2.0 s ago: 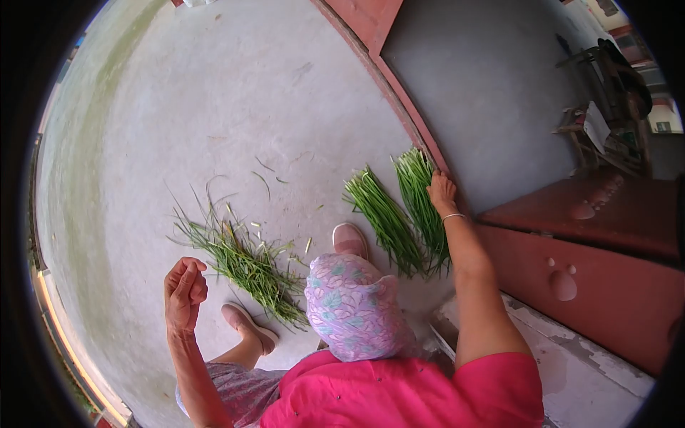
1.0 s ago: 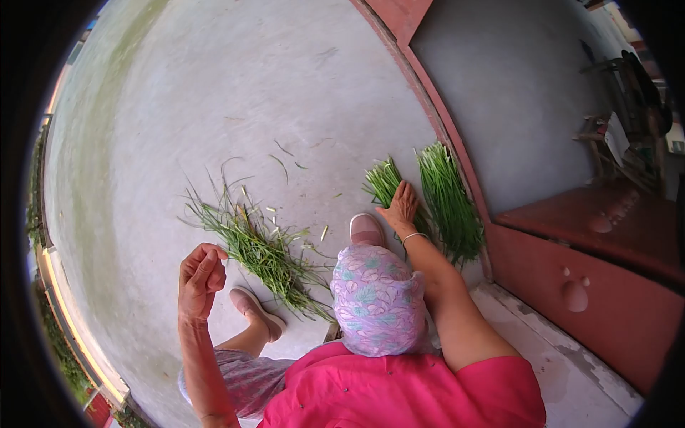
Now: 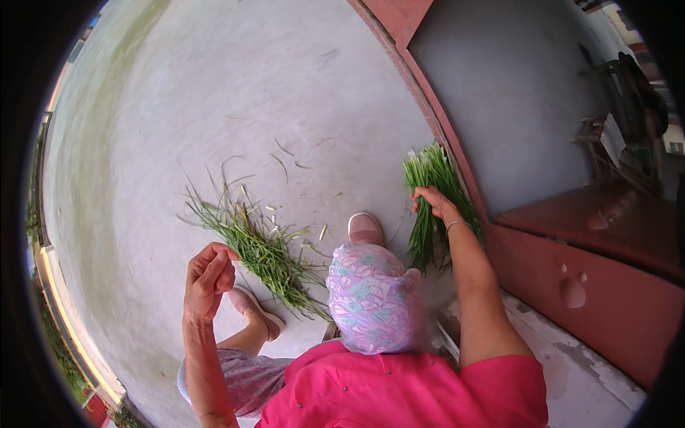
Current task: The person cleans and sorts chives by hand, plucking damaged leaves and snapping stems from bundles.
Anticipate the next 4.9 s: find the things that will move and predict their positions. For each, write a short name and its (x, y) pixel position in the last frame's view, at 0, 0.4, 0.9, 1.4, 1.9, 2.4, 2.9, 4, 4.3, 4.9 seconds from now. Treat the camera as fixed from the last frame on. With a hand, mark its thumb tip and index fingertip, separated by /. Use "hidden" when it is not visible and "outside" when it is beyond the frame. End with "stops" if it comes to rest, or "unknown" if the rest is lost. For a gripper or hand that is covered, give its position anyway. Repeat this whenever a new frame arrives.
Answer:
large bundle of green chives: (425, 211) (427, 191) (382, 230) (241, 348) (199, 313) (215, 288) (222, 275) (212, 285) (187, 284) (152, 323)
left hand: (223, 252)/(233, 258) (245, 261)/(254, 258) (271, 324)/(248, 228) (150, 328)/(168, 257) (112, 295)/(117, 293) (132, 259)/(137, 269) (141, 245)/(146, 256) (135, 254)/(141, 259) (117, 257)/(122, 265) (111, 278)/(114, 277)
right hand: (415, 195)/(413, 198) (418, 175)/(412, 178) (343, 215)/(336, 216) (187, 346)/(191, 342) (256, 230)/(257, 216) (470, 238)/(469, 238) (465, 233)/(465, 232) (474, 182)/(473, 185) (436, 207)/(442, 210) (284, 188)/(277, 177)

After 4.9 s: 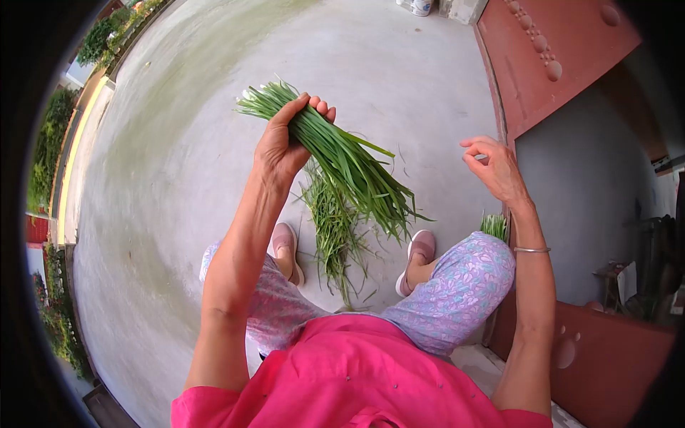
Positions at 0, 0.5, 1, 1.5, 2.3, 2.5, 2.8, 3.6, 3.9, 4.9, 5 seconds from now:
large bundle of green chives: (330, 148) (306, 143) (305, 144) (308, 153) (332, 165) (333, 164) (332, 166) (346, 184) stops
left hand: (308, 95)/(307, 98) (285, 101)/(290, 102) (281, 106)/(286, 107) (290, 113)/(296, 115) (333, 131)/(338, 128) (339, 138)/(348, 131) (342, 141)/(351, 144) (372, 173)/(380, 174) (371, 174)/(380, 180) (366, 166)/(371, 172) (365, 162)/(368, 169)
right hand: (470, 155)/(465, 148) (359, 144)/(362, 152) (361, 170)/(363, 180) (365, 141)/(368, 132) (331, 190)/(331, 195) (332, 186)/(331, 197) (356, 170)/(359, 185) (368, 148)/(365, 153) (377, 129)/(376, 121) (392, 138)/(392, 132) (391, 136)/(392, 131)

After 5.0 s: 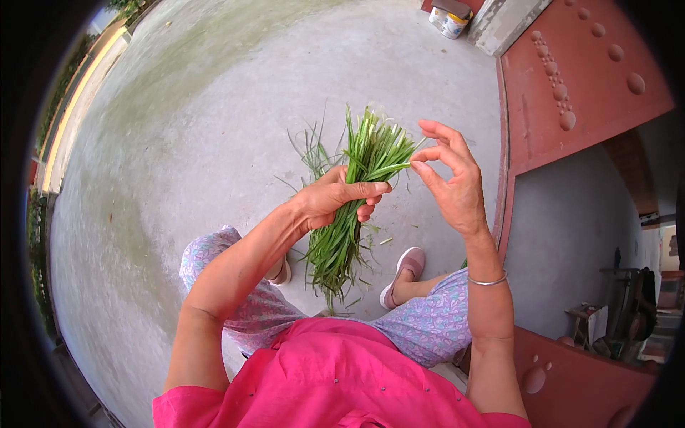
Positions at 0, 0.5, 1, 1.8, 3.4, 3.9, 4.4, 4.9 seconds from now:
large bundle of green chives: (358, 199) (347, 191) (343, 191) (345, 195) (345, 195) (345, 195) (350, 198) (354, 199)
left hand: (386, 186)/(386, 191) (376, 159)/(379, 180) (370, 157)/(373, 177) (375, 164)/(376, 183) (374, 164)/(375, 186) (375, 164)/(375, 185) (383, 178)/(380, 195) (385, 186)/(381, 203)
right hand: (418, 163)/(420, 159) (413, 166)/(414, 161) (422, 158)/(424, 159) (409, 170)/(412, 167) (408, 168)/(414, 167) (415, 161)/(420, 162) (426, 146)/(421, 146) (437, 148)/(429, 145)

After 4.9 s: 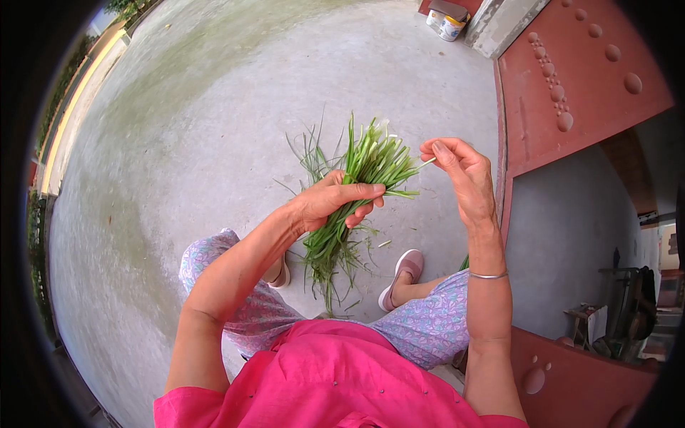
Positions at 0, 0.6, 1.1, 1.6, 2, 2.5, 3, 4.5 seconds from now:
large bundle of green chives: (352, 200) (349, 201) (347, 199) (344, 198) (329, 180) (352, 194) (356, 202) (338, 182)
small handful of chive stalks: hidden hidden hidden (411, 163) (512, 170) (445, 197) (424, 193) (502, 169)
left hand: (383, 187)/(379, 204) (382, 194)/(380, 199) (381, 185)/(382, 190) (379, 185)/(379, 191) (359, 157)/(357, 163) (384, 180)/(384, 183) (390, 194)/(380, 204) (359, 147)/(356, 158)
right hand: (434, 149)/(426, 146) (437, 152)/(427, 158) (403, 161)/(392, 162) (453, 141)/(443, 135) (563, 159)/(558, 152) (441, 148)/(434, 146) (397, 158)/(396, 160) (564, 156)/(557, 147)

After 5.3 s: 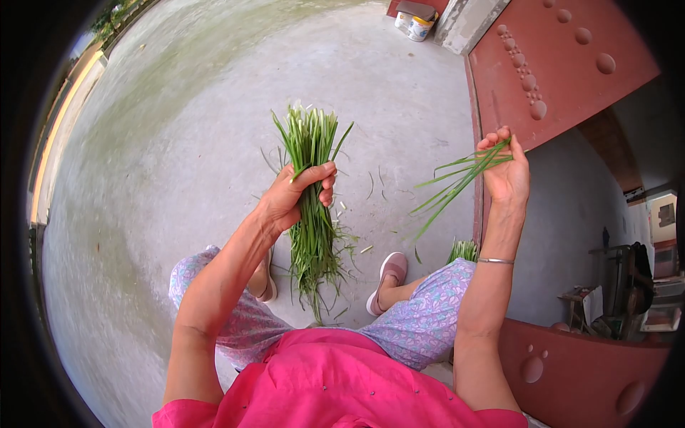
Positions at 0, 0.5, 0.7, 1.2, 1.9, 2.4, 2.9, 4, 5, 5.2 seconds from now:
large bundle of green chives: (311, 196) (311, 202) (305, 195) (299, 195) (328, 213) (327, 222) (328, 225) (314, 212) stops
small handful of chive stalks: (466, 174) (456, 180) (442, 189) (424, 204) (407, 211) (411, 211) (408, 209) (420, 198) (454, 169) (420, 177)
left hand: (332, 164)/(330, 174) (336, 164)/(333, 173) (327, 152)/(325, 164) (328, 145)/(326, 158) (352, 195)/(359, 198) (356, 212)/(361, 212) (356, 221)/(358, 223) (340, 188)/(343, 197) (338, 192)/(339, 199) (334, 186)/(336, 195)
right hand: (514, 134)/(506, 129) (507, 131)/(495, 126) (488, 133)/(473, 133) (458, 138)/(440, 138) (401, 163)/(391, 165) (406, 158)/(395, 160) (396, 163)/(388, 163) (398, 160)/(394, 161) (437, 151)/(440, 152) (402, 171)/(404, 164)

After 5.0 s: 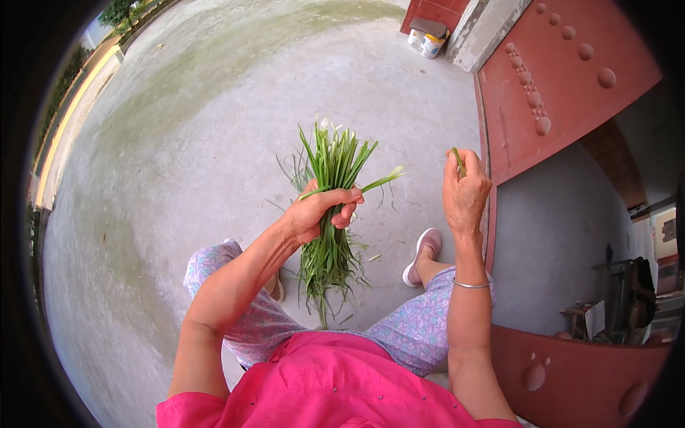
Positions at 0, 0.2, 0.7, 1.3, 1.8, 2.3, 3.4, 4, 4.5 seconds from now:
small handful of chive stalks: (462, 177) (431, 183) (401, 216) (449, 187) (467, 193) (432, 206) (407, 206) stops
left hand: (358, 192)/(358, 199) (355, 186)/(356, 195) (362, 190)/(365, 198) (360, 194)/(361, 197) (357, 185)/(358, 189) (363, 204)/(375, 199) (365, 192)/(366, 199) stops
right hand: (447, 159)/(450, 161) (416, 177)/(418, 171) (385, 177)/(373, 178) (498, 152)/(481, 152) (524, 166)/(514, 162) (445, 153)/(438, 156) (392, 171)/(388, 175) (385, 176)/(378, 175) (390, 173)/(385, 171)

